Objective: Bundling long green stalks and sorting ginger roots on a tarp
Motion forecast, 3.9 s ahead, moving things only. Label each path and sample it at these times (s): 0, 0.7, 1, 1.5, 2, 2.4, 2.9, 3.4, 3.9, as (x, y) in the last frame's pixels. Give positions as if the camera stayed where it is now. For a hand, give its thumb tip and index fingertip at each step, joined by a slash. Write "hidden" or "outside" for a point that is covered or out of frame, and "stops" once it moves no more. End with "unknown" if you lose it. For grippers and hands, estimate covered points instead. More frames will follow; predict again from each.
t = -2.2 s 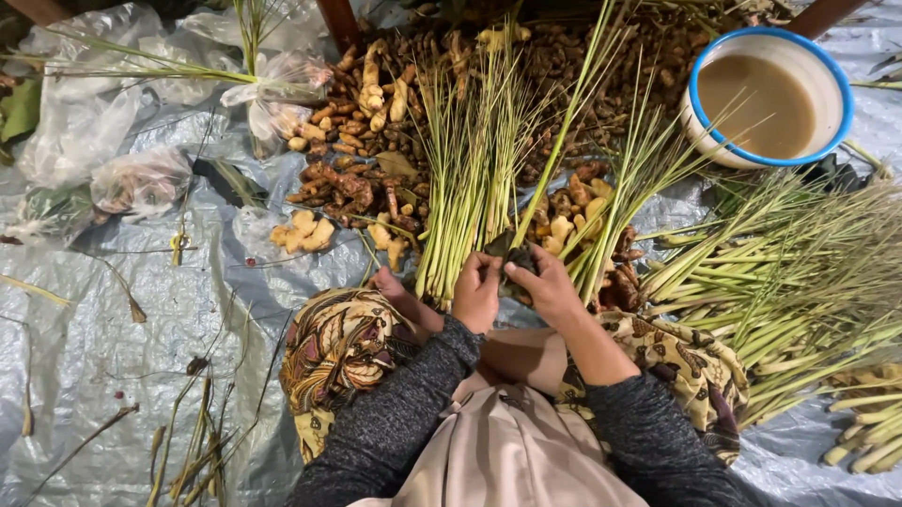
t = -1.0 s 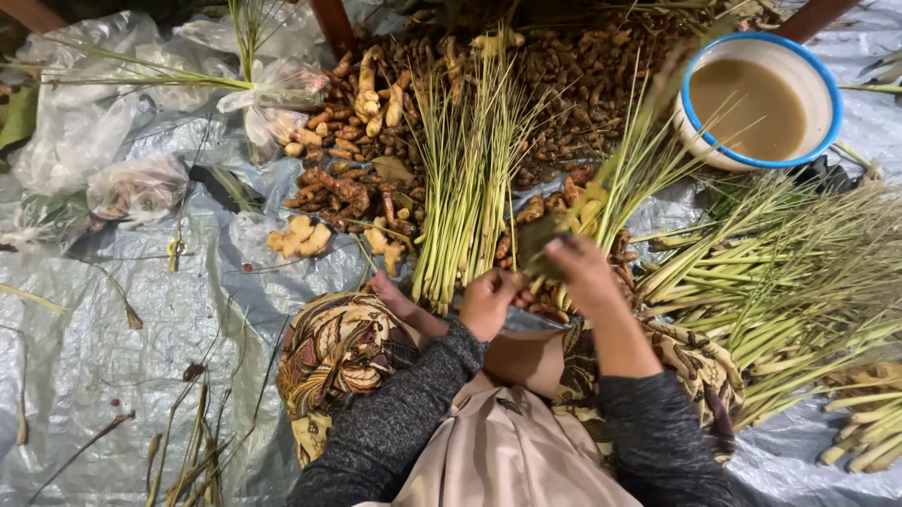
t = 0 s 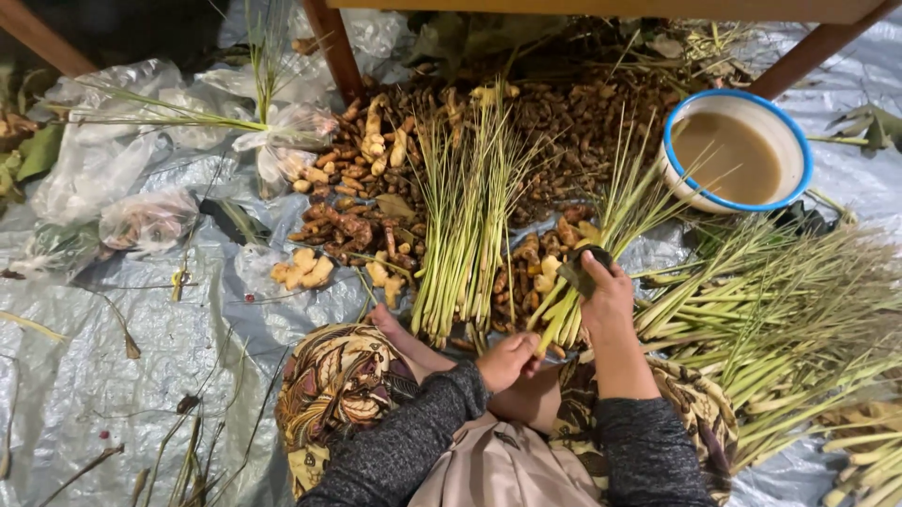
dark green scouring pad: (585, 268) (509, 284) (537, 277) (587, 237) (534, 282) (595, 259) (522, 287) (577, 263) (523, 282)
forked lemongrass stalk: (620, 239) (543, 150) (574, 177) (620, 205) (589, 156) (618, 222) (590, 164) (612, 229) (570, 158)
left hand: (535, 335)/(539, 355) (490, 299)/(496, 313) (505, 306)/(516, 341) (536, 324)/(519, 312) (523, 306)/(512, 317) (538, 330)/(527, 349) (509, 295)/(516, 298) (537, 319)/(540, 336) (509, 291)/(521, 307)
right hand: (583, 251)/(592, 254) (499, 286)/(504, 288) (519, 268)/(526, 267) (579, 227)/(584, 236) (525, 281)/(535, 273) (591, 247)/(601, 246) (508, 298)/(519, 293) (574, 252)/(582, 257) (516, 293)/(526, 287)

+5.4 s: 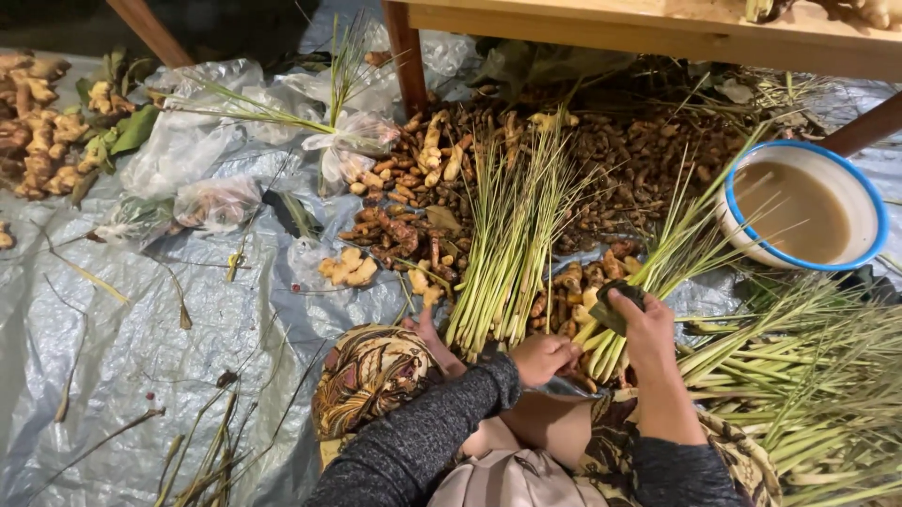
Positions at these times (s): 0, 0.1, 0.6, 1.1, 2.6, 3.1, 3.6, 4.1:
dark green scouring pad: (616, 303) (620, 310) (645, 324) (635, 293) (556, 316) (635, 301) (559, 329) (636, 301)
forked lemongrass stalk: (665, 253) (661, 264) (644, 278) (644, 278) hidden hidden hidden hidden
slender lemongrass stalk: hidden hidden hidden hidden (635, 256) (666, 286) (603, 231) (670, 275)
left hand: (580, 347)/(571, 369) (575, 351)/(562, 366) (532, 347)/(533, 326) (512, 323)/(508, 321) (540, 333)/(542, 327) (567, 370)/(569, 357) (540, 314)/(544, 319) (565, 341)/(568, 357)
right hand: (612, 294)/(618, 298) (614, 306)/(623, 310) (627, 327)/(655, 340) (623, 291)/(635, 294) (543, 316)/(551, 320) (645, 281)/(643, 290) (565, 312)/(572, 311) (636, 287)/(645, 289)

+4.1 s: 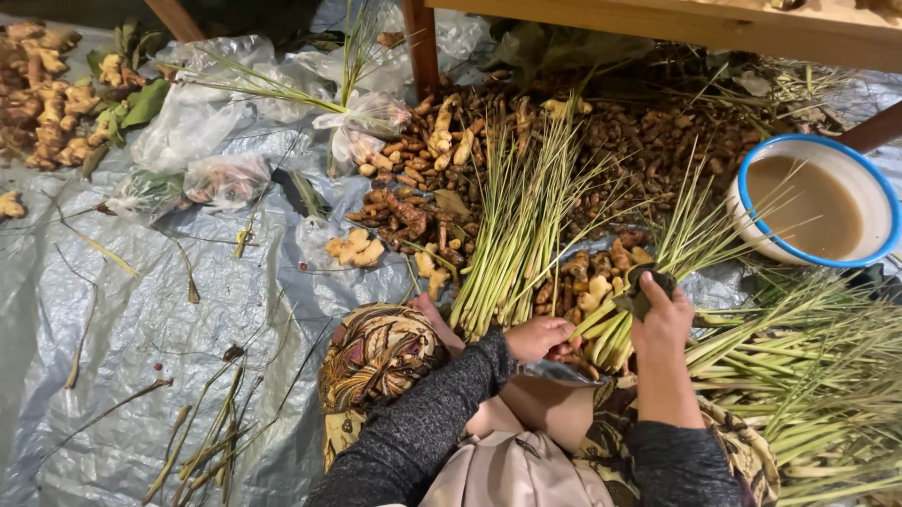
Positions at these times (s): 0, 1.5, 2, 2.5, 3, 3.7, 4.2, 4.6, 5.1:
dark green scouring pad: (644, 289) (588, 305) (625, 293) (624, 290) (563, 304) (615, 296) (577, 311) (638, 292) (563, 306)
slender lemongrass stalk: (679, 263) (625, 243) (653, 261) (660, 272) (655, 246) (653, 266) (651, 244) (667, 270) (640, 221)
left hand: (571, 326)/(573, 342) (571, 311)/(564, 341) (580, 326)/(569, 358) (563, 320)/(547, 305) (540, 314)/(541, 317) (558, 320)/(562, 327) (551, 304)/(557, 321) (567, 324)/(568, 344) (548, 310)/(547, 322)
right hand: (645, 274)/(654, 277) (582, 296)/(589, 298) (623, 281)/(629, 282) (627, 276)/(630, 280) (552, 308)/(565, 303) (611, 283)/(616, 284) (559, 303)/(571, 298) (636, 275)/(643, 278) (553, 303)/(561, 303)

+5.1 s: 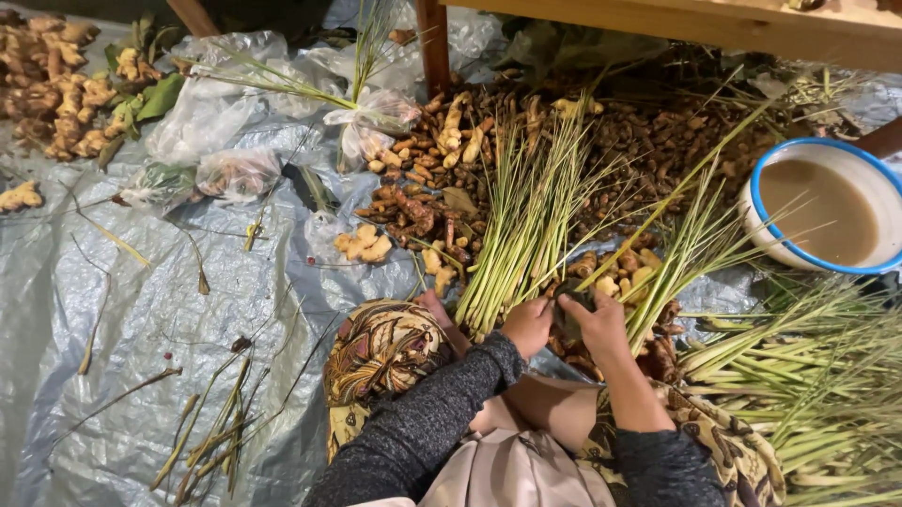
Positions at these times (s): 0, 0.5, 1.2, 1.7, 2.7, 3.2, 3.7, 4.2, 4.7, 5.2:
dark green scouring pad: (571, 306) (676, 292) (630, 299) (649, 313) (558, 301) (662, 292) (613, 297) (656, 295) (624, 296) (586, 308)
slender lemongrass stalk: (651, 221) (699, 267) (679, 247) hidden hidden hidden hidden hidden hidden hidden
pale lemongrass stalk: hidden hidden hidden hidden (641, 232) (693, 270) (666, 246) (692, 270) (673, 262) (666, 226)
left hand: (555, 309)/(554, 321) (586, 349)/(577, 369) (577, 329)/(572, 350) (547, 328)/(532, 338) (552, 324)/(551, 321) (590, 340)/(584, 359) (577, 316)/(568, 323) (587, 331)/(585, 350) (575, 312)/(573, 313) (567, 330)/(579, 314)
right hand: (560, 302)/(568, 302) (678, 274)/(685, 278) (624, 283)/(627, 287) (635, 309)/(653, 318) (559, 301)/(559, 305) (681, 278)/(676, 284) (610, 286)/(616, 280) (659, 280)/(667, 278) (629, 285)/(636, 284) (581, 296)/(590, 297)

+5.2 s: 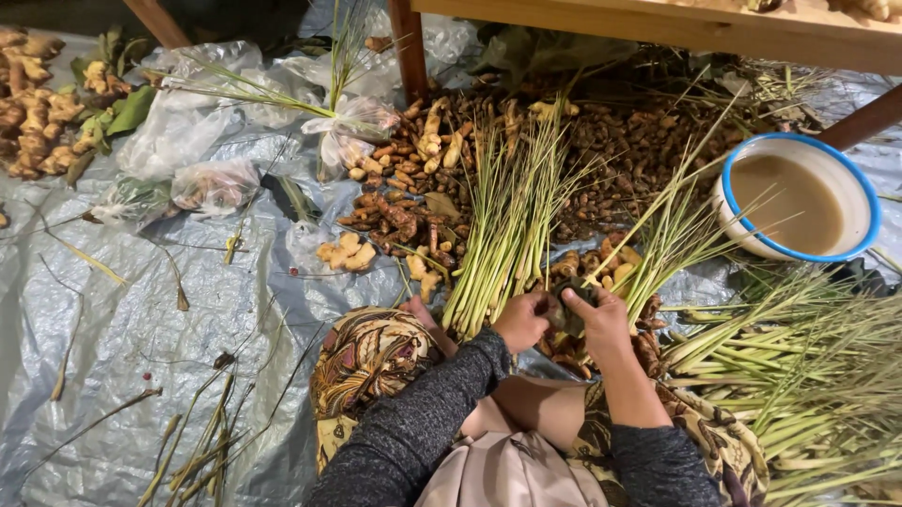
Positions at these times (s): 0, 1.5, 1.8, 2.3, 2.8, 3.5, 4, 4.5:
dark green scouring pad: (568, 306) (658, 287) (659, 284) (563, 307) (649, 285) (594, 300) (616, 295) (642, 285)
pale lemongrass stalk: (641, 221) (672, 264) (684, 271) (643, 229) (679, 266) (656, 248) (659, 256) (671, 265)
left hand: (550, 327)/(561, 311) (575, 357)/(571, 373) (568, 335)/(566, 338) (550, 309)/(542, 317) (568, 333)/(565, 348) (559, 316)/(551, 318) (562, 324)/(562, 343) (562, 328)/(557, 336)
right hand: (562, 293)/(571, 294) (666, 268)/(670, 273) (670, 266)/(672, 271) (552, 305)/(561, 298) (657, 265)/(658, 273) (589, 283)/(595, 283) (620, 276)/(624, 280) (647, 269)/(649, 273)

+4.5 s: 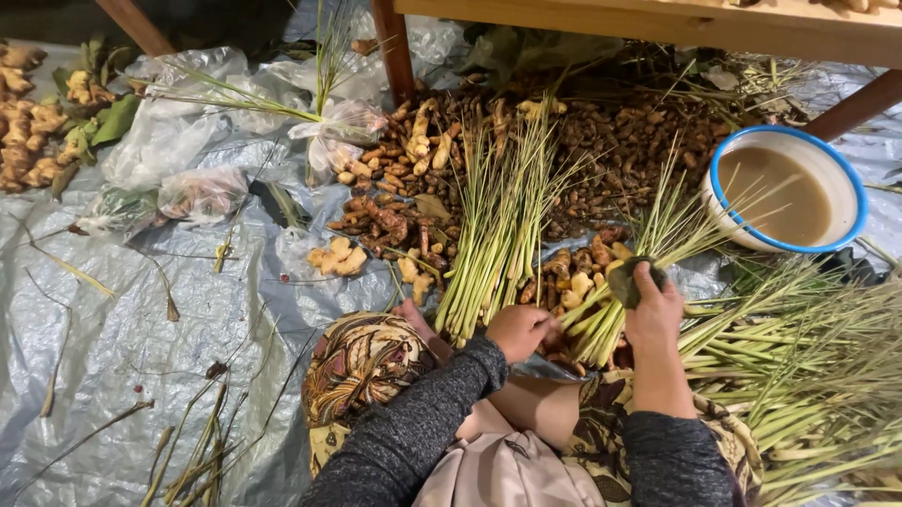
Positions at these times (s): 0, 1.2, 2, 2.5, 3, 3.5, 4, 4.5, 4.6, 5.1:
dark green scouring pad: (634, 280) (635, 282) (579, 300) (632, 283) (549, 305) (629, 280) (618, 278) (571, 296) (600, 287) (634, 281)
pale lemongrass stalk: (662, 259) (662, 258) (638, 245) (662, 262) (623, 207) (663, 259) (665, 257) (633, 231) (649, 252) (668, 262)
left hand: (555, 326)/(551, 334) (569, 341)/(562, 352) (552, 316)/(546, 329) (560, 320)/(554, 328) (533, 316)/(534, 329) (562, 320)/(544, 341) (551, 305)/(546, 310) (551, 301)/(547, 335) (559, 306)/(547, 338) (555, 318)/(552, 321)
right hand: (638, 264)/(641, 269) (640, 261)/(644, 272) (578, 283)/(581, 286) (638, 262)/(644, 269) (540, 299)/(548, 297) (633, 262)/(636, 271) (624, 265)/(623, 267) (569, 283)/(574, 282) (600, 271)/(602, 276) (639, 263)/(640, 270)

